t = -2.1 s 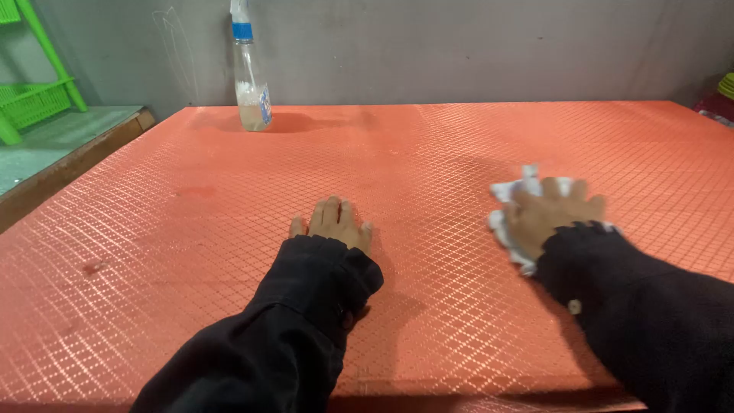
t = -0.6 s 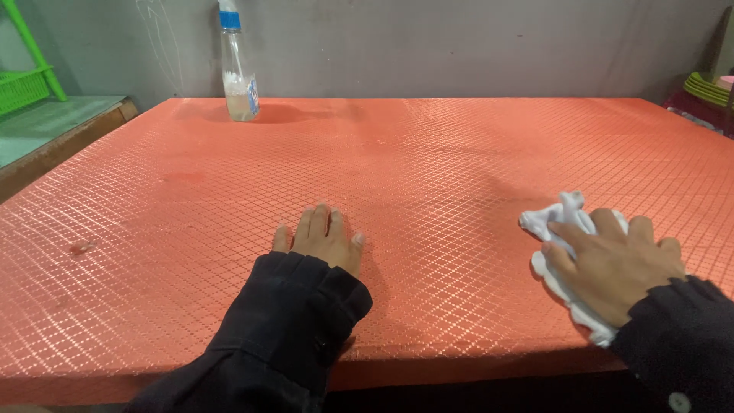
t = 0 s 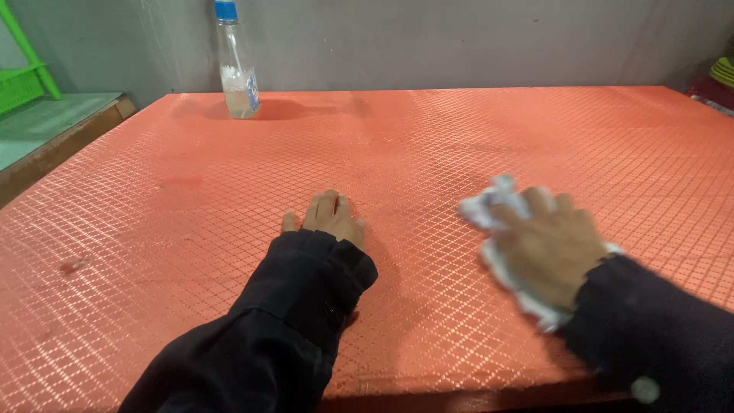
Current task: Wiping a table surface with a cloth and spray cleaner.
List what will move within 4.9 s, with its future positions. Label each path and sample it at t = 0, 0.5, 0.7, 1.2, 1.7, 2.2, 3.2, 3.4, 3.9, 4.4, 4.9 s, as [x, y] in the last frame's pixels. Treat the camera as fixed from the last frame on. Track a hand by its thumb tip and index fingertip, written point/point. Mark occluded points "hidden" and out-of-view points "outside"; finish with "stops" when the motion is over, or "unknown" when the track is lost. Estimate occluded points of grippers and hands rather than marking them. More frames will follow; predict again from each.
white cloth: [512, 239] [478, 230] [444, 215] [471, 189] [475, 166] [435, 160] [430, 138] [469, 129] [431, 126] [476, 116] [420, 116]
left hand: [359, 222]/[341, 193] [365, 215]/[342, 185] [365, 204]/[346, 179] [360, 183]/[347, 163] [372, 170]/[352, 149] [378, 161]/[356, 138] [366, 135]/[352, 118] [365, 129]/[348, 112] [359, 124]/[342, 110] [358, 126]/[341, 110] [365, 126]/[348, 109]
right hand: [484, 255]/[494, 221] [462, 226]/[462, 195] [428, 209]/[424, 192] [456, 185]/[461, 156] [461, 172]/[457, 161] [418, 154]/[418, 142] [413, 132]/[418, 126] [452, 118]/[457, 116] [417, 135]/[422, 112] [458, 115]/[466, 108] [401, 126]/[403, 110]

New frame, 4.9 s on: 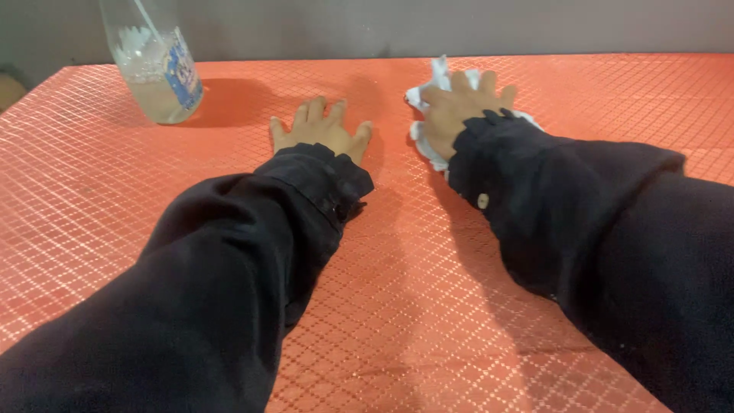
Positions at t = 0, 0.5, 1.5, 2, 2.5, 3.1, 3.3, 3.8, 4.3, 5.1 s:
white cloth: [447, 110] [574, 106] [492, 184] [618, 191] [510, 251] [659, 304] [533, 360] [733, 342] [646, 411] outside
left hand: [366, 130]/[338, 99] [363, 124]/[333, 95] [379, 188]/[336, 146] [390, 216]/[354, 172] [387, 231]/[347, 188] [382, 313]/[328, 254] [379, 329]/[325, 264] [368, 370]/[309, 292] [378, 378]/[316, 298] [383, 383]/[322, 302]
right hand: [418, 127]/[421, 99] [521, 111]/[524, 93] [462, 196]/[469, 155] [582, 197]/[591, 165] [477, 253]/[473, 215] [600, 317]/[593, 247] [500, 382]/[495, 293] [694, 348]/[680, 290] outside/[587, 336] outside/[603, 351]

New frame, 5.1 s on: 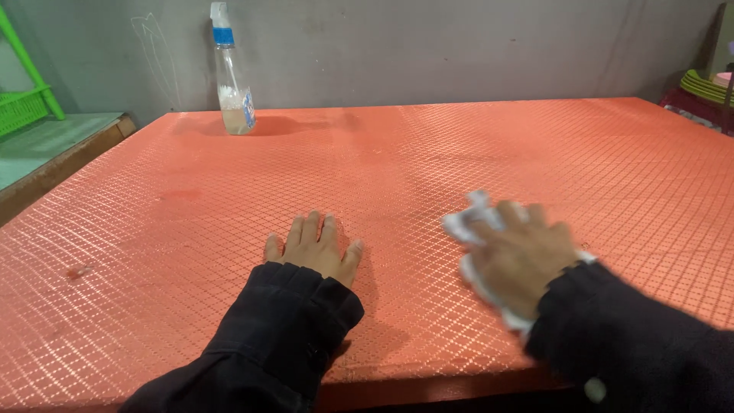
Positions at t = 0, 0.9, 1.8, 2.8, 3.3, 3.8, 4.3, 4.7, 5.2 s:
white cloth: [493, 252] [476, 208] [475, 171] [480, 146] [423, 135] [420, 134] [493, 121] [437, 142] [503, 148]
left hand: [357, 247]/[327, 218] [363, 217]/[338, 192] [368, 172]/[354, 154] [359, 144]/[342, 129] [354, 134]/[343, 120] [356, 134]/[345, 120] [354, 131]/[345, 117] [352, 128]/[341, 117] [366, 162]/[348, 140]
right hand: [469, 261]/[464, 224] [458, 215]/[457, 184] [453, 175]/[461, 156] [467, 143]/[470, 133] [410, 137]/[412, 132] [403, 149]/[400, 123] [476, 121]/[478, 112] [421, 150]/[428, 121] [482, 144]/[483, 135]

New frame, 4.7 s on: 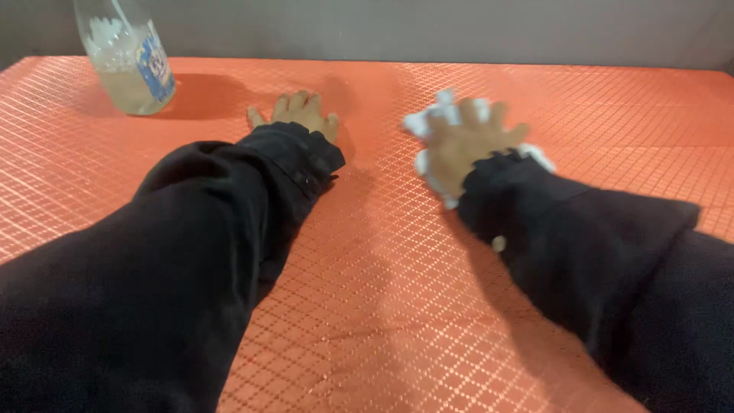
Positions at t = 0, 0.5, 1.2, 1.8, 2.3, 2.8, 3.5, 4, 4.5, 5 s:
white cloth: [453, 145] [551, 159] [553, 195] [486, 269] [637, 270] [552, 325] outside [728, 358] [520, 364] [628, 291]
left hand: [331, 118]/[315, 98] [350, 179]/[323, 140] [372, 228]/[331, 189] [372, 253]/[326, 209] [367, 289]/[328, 237] [349, 316]/[317, 260] [344, 373]/[302, 302] [352, 382]/[307, 304] [356, 347]/[316, 284] [355, 305]/[321, 252]
right hand: [431, 157]/[441, 112] [522, 154]/[519, 136] [525, 192]/[524, 165] [461, 267]/[456, 222] [556, 269]/[566, 221] [514, 335]/[505, 261] outside/[465, 359] [698, 357]/[696, 306] [490, 376]/[472, 305] [579, 298]/[588, 244]

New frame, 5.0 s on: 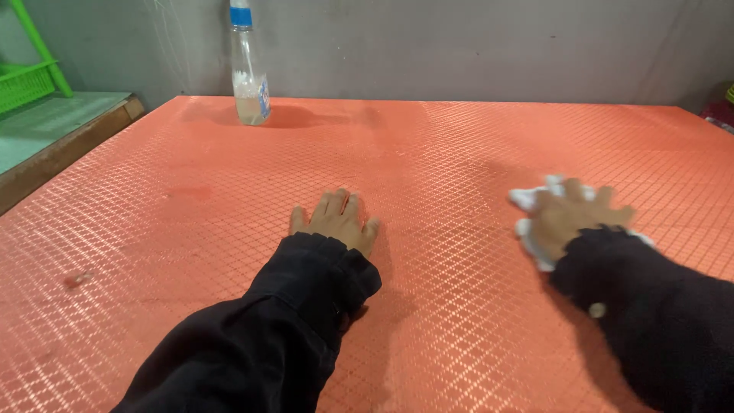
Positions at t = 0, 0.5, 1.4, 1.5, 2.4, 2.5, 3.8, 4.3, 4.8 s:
white cloth: [553, 220] [479, 198] [454, 163] [474, 154] [480, 131] [497, 127] [446, 183] [545, 181] [494, 220]
left hand: [375, 221]/[354, 194] [373, 195]/[354, 172] [374, 160]/[359, 140] [373, 154]/[357, 135] [369, 134]/[356, 119] [368, 133]/[355, 117] [392, 183]/[366, 156] [389, 200]/[361, 172] [381, 232]/[348, 199]
right hand: [521, 224]/[530, 194] [466, 199]/[463, 170] [438, 159]/[436, 142] [455, 162]/[457, 137] [466, 137]/[464, 119] [476, 138]/[475, 120] [431, 175]/[434, 155] [516, 180]/[532, 162] [477, 216]/[475, 188]

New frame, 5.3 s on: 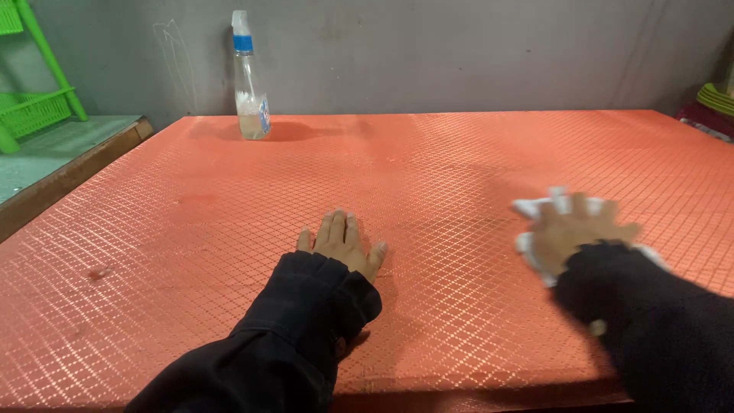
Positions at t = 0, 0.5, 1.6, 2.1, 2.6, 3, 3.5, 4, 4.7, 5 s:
white cloth: [557, 233] [531, 242] [494, 218] [364, 201] [416, 172] [383, 152] [406, 155] [416, 146] [362, 177] [458, 176]
left hand: [383, 245]/[349, 213] [378, 245]/[348, 214] [290, 218]/[273, 193] [295, 199]/[282, 179] [312, 178]/[302, 161] [314, 151]/[298, 138] [313, 156]/[294, 145] [305, 152]/[291, 137] [295, 181]/[285, 161] [281, 188]/[269, 167]
right hand: [516, 233]/[532, 202] [502, 246]/[505, 209] [480, 214]/[485, 199] [355, 202]/[349, 179] [401, 181]/[402, 157] [368, 155]/[366, 148] [386, 162]/[390, 145] [404, 145]/[405, 136] [348, 173]/[351, 157] [442, 170]/[450, 157]

